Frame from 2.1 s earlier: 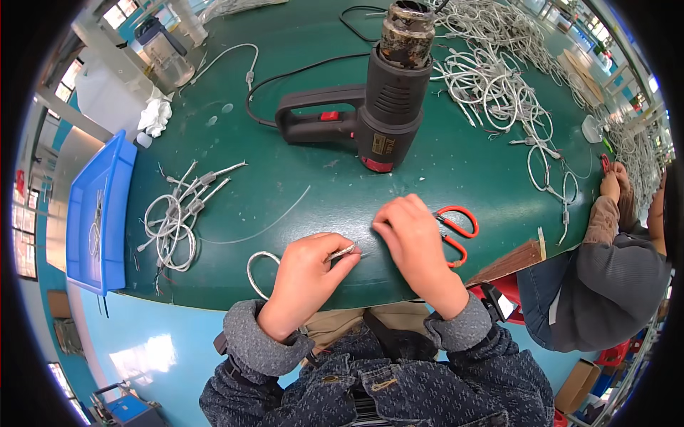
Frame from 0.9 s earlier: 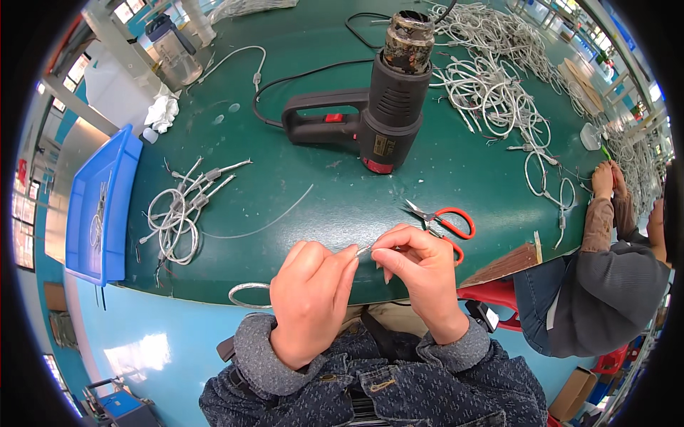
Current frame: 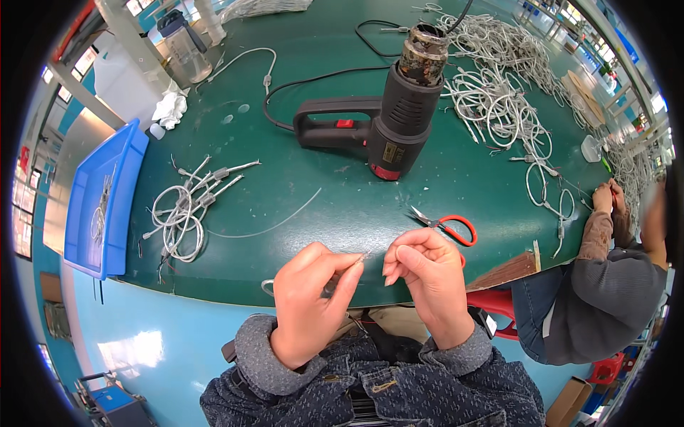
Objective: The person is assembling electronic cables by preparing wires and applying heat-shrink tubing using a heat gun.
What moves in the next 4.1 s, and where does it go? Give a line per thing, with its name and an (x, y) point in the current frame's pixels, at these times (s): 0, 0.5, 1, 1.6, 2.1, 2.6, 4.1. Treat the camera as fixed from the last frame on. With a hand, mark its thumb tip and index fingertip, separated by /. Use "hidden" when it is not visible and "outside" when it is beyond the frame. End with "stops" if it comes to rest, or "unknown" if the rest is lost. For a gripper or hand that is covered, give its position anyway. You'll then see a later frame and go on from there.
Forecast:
white cable with grey connector: (266, 285) (254, 300) (253, 302) (256, 299) (253, 301) (258, 303) (265, 287)
left hand: (356, 268)/(356, 257) (362, 270)/(359, 257) (363, 271)/(361, 259) (364, 270)/(360, 261) (365, 273)/(363, 261) (360, 276)/(357, 263) (290, 111)/(303, 125)
right hand: (401, 243)/(397, 247) (393, 251)/(382, 259) (389, 254)/(380, 260) (396, 259)/(389, 258) (384, 266)/(388, 260) (389, 267)/(391, 258) (458, 254)/(447, 238)

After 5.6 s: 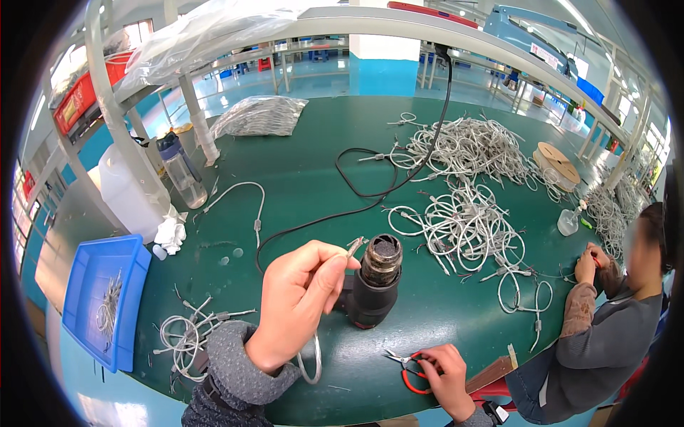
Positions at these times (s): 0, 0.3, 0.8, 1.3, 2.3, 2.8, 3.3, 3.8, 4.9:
red-handled scissors: (411, 366) (412, 367) (462, 340) (419, 298) (418, 297) (424, 295) stops
white cable with grey connector: (317, 352) (315, 366) (320, 364) (327, 360) (335, 350) stops
left hand: (342, 261)/(351, 270) (335, 271)/(349, 277) (345, 263)/(355, 264) (349, 257)/(356, 255) unknown
right hand: (429, 361)/(426, 350) (428, 374)/(422, 353) (453, 343)/(452, 311) (405, 295)/(403, 261) (411, 296)/(397, 262) (414, 295)/(404, 262) (415, 294)/(424, 267) (417, 292)/(427, 268) (417, 296)/(429, 270)

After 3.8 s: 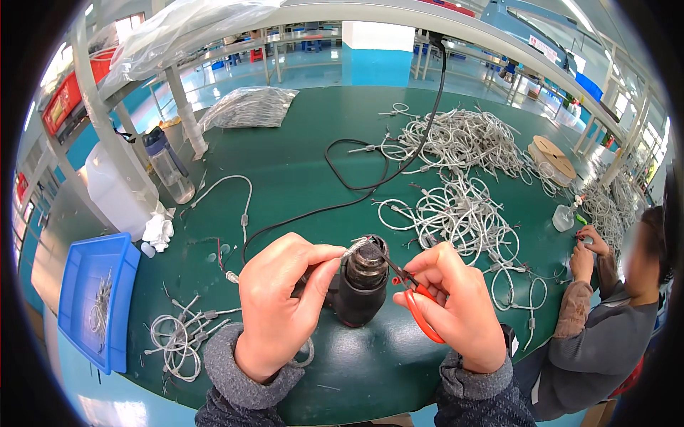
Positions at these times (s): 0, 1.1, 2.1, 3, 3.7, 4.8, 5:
red-handled scissors: (416, 296) (416, 295) (425, 258) (423, 260) (438, 255) (435, 257) (455, 279)
white cable with grey connector: (311, 352) (315, 355) (308, 355) hidden (309, 352) (304, 354) (282, 361)
right hand: (404, 296)/(414, 271) (404, 299)/(417, 272) (433, 268)/(424, 242) (431, 269)/(422, 243) (451, 269)/(439, 237) (446, 270)/(435, 238) (448, 278)/(449, 243)

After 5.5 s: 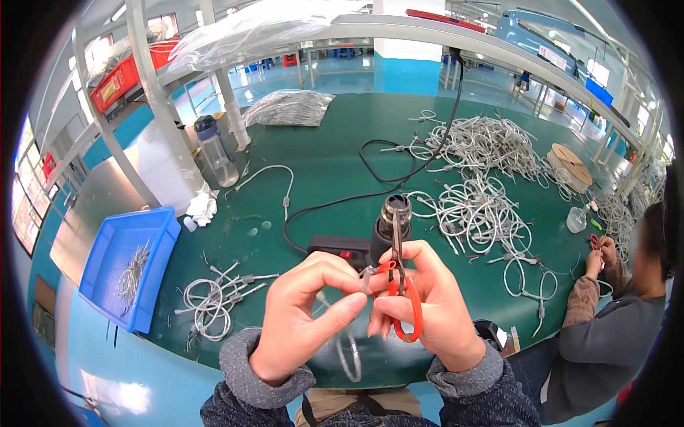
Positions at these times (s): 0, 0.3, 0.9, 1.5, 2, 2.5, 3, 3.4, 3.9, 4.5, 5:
red-handled scissors: (400, 283) (395, 312) (382, 332) (379, 341) (382, 338) (374, 341) (446, 315) (436, 313) (433, 312) (427, 303) (429, 308)
white cable with grey connector: (347, 342) (373, 350) (370, 363) (360, 337) (362, 336) (364, 355) (240, 353) (258, 365) (257, 363) (115, 276) hidden
left hand: (358, 297)/(359, 289) (347, 312)/(354, 303) (331, 321)/(339, 315) (334, 329)/(340, 321) (325, 319)/(330, 309) (371, 365)/(376, 337) (247, 361)/(245, 335) (264, 374)/(265, 348) (265, 371)/(269, 348) (115, 282)/(110, 271) (125, 278)/(119, 273)
right hand: (377, 302)/(383, 259) (374, 326)/(378, 285) (366, 342)/(367, 292) (370, 341)/(383, 293) (366, 349)/(378, 291) (362, 347)/(375, 289) (447, 300)/(448, 277) (446, 311)/(441, 293) (443, 311)/(439, 294) (434, 311)/(428, 298) (436, 314)/(432, 300)

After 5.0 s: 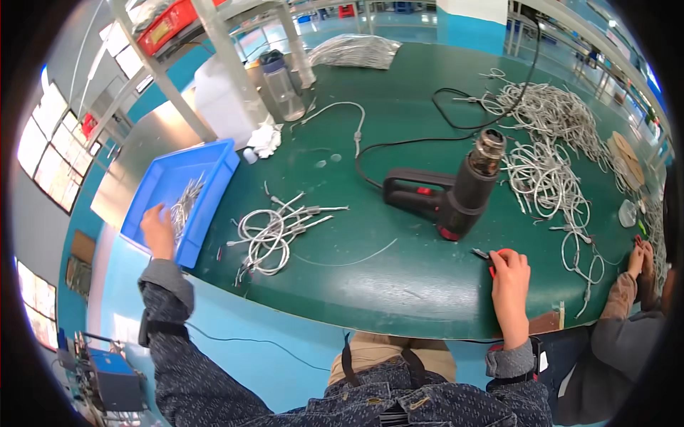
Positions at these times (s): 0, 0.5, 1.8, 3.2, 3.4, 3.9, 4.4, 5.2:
white cable with grey connector: hidden hidden (435, 314) (449, 333) (449, 333) (445, 339) (449, 334) (449, 347)
left hand: (170, 215)/(164, 210) (410, 289)/(419, 272) (458, 320)/(471, 300) (444, 304)/(448, 294) (441, 303)/(445, 295) (436, 295)/(438, 288) (431, 298)/(434, 288) (442, 311)/(438, 301)
right hand: (495, 269)/(493, 254) (523, 226)/(527, 210) (394, 392)/(400, 382) (451, 312)/(440, 308) (449, 313)/(439, 309) (448, 308)/(433, 309) (447, 306)/(434, 305) (449, 317)/(440, 318)

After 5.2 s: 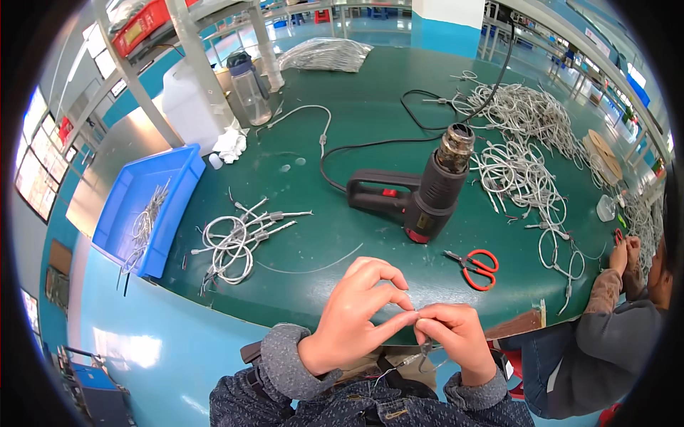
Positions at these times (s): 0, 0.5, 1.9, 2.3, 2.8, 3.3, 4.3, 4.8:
white cable with grey connector: (421, 352) (424, 339) (419, 342) hidden hidden hidden (379, 336) (386, 332)
left hand: (410, 316)/(404, 306) (402, 309)/(399, 299) (407, 319)/(403, 311) (393, 334)/(396, 321) (397, 341)/(394, 332) (387, 350)/(390, 341) (389, 314)/(380, 325) (408, 319)/(416, 302)
right hand: (419, 322)/(410, 323) (413, 317)/(406, 317) (411, 321)/(403, 321) (400, 336)/(400, 331) (399, 348)/(399, 342) (397, 355)/(396, 347) (381, 344)/(377, 333) (409, 318)/(403, 310)

